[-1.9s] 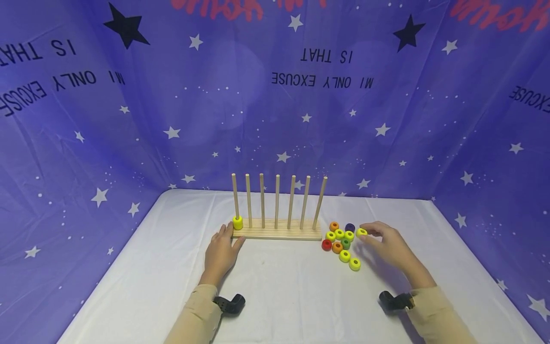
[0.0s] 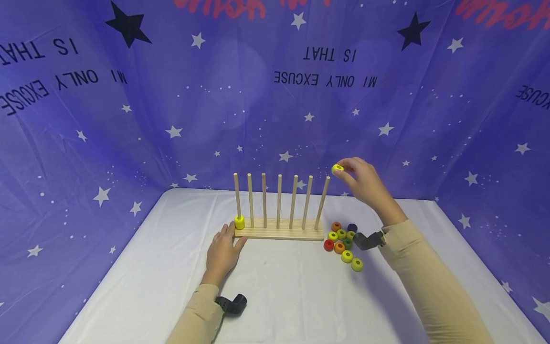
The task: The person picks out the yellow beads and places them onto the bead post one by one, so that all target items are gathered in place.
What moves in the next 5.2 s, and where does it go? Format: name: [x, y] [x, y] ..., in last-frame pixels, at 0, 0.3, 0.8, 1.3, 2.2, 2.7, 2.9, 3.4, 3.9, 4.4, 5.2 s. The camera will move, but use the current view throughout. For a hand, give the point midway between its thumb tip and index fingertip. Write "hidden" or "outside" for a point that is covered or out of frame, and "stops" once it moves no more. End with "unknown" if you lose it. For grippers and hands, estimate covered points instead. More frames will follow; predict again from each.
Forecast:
yellow bead: [338, 169] [326, 163] [304, 158] [276, 161] [236, 170] [236, 170] [235, 173] [235, 176] [236, 177] [239, 215] [239, 215]
right hand: [334, 170] [323, 164] [301, 159] [272, 162] [231, 172] [230, 171] [230, 173] [231, 175] [232, 175] [233, 173] [276, 156]

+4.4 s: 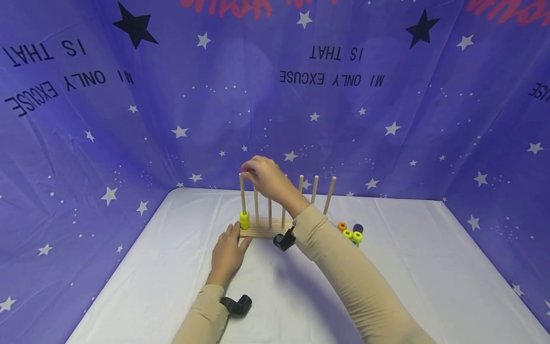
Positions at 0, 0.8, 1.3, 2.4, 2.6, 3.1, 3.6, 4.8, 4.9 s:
right hand: [239, 173] [282, 156] [320, 158] [354, 206] [357, 219] [361, 243] [359, 259] stops

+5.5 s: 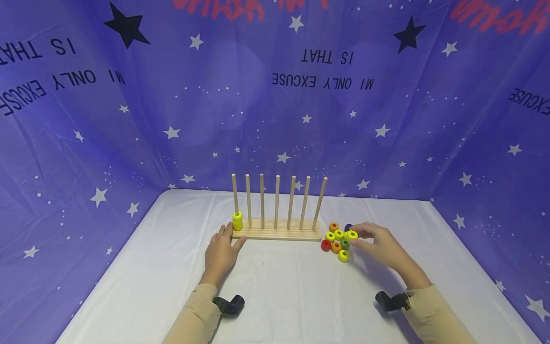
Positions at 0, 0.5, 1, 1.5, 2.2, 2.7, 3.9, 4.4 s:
yellow bead: [352, 235] [351, 213] [347, 195] [343, 181] [328, 163] [310, 159] [245, 164] [234, 169]
right hand: [349, 237] [348, 216] [343, 196] [339, 182] [325, 164] [306, 160] [241, 166] [229, 170]

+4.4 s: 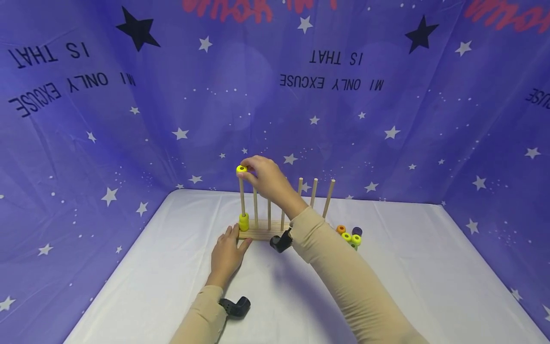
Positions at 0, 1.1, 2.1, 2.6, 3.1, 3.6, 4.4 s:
yellow bead: [242, 170] [241, 177] [243, 212] stops
right hand: [236, 172] [236, 179] [256, 166] [290, 159] [323, 170] [341, 190] [353, 213]

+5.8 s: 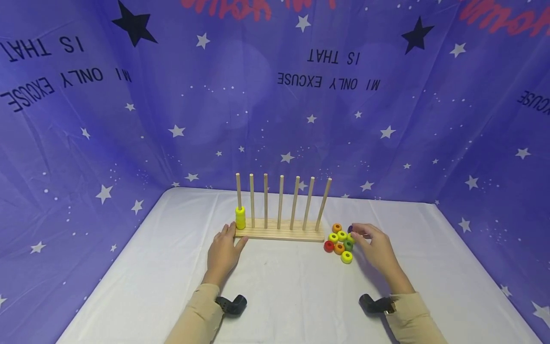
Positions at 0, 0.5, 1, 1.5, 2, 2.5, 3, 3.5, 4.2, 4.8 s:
yellow bead: [346, 257] [346, 257] [346, 257] [346, 257] [346, 255] [347, 256] [347, 253] [351, 236] [352, 215] [349, 195]
right hand: [352, 231] [353, 237] [352, 243] [348, 251] [345, 256] [344, 258] [344, 255] [348, 237] [350, 214] [345, 195]

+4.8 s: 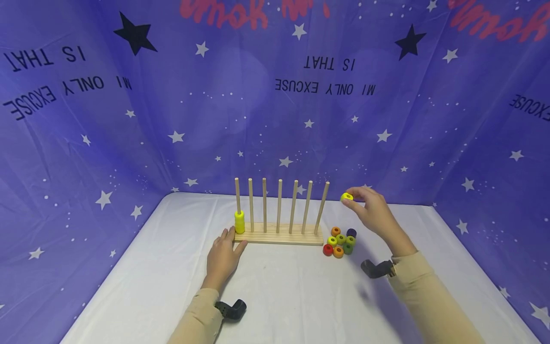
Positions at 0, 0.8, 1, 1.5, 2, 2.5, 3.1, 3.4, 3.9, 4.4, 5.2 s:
yellow bead: [346, 198] [338, 176] [333, 171] [307, 170] [281, 170] [256, 171] [238, 174] [236, 175] [236, 178] [237, 180] [238, 209]
right hand: [343, 198] [333, 175] [329, 171] [303, 171] [276, 171] [250, 173] [232, 174] [231, 176] [231, 179] [231, 180] [243, 172]

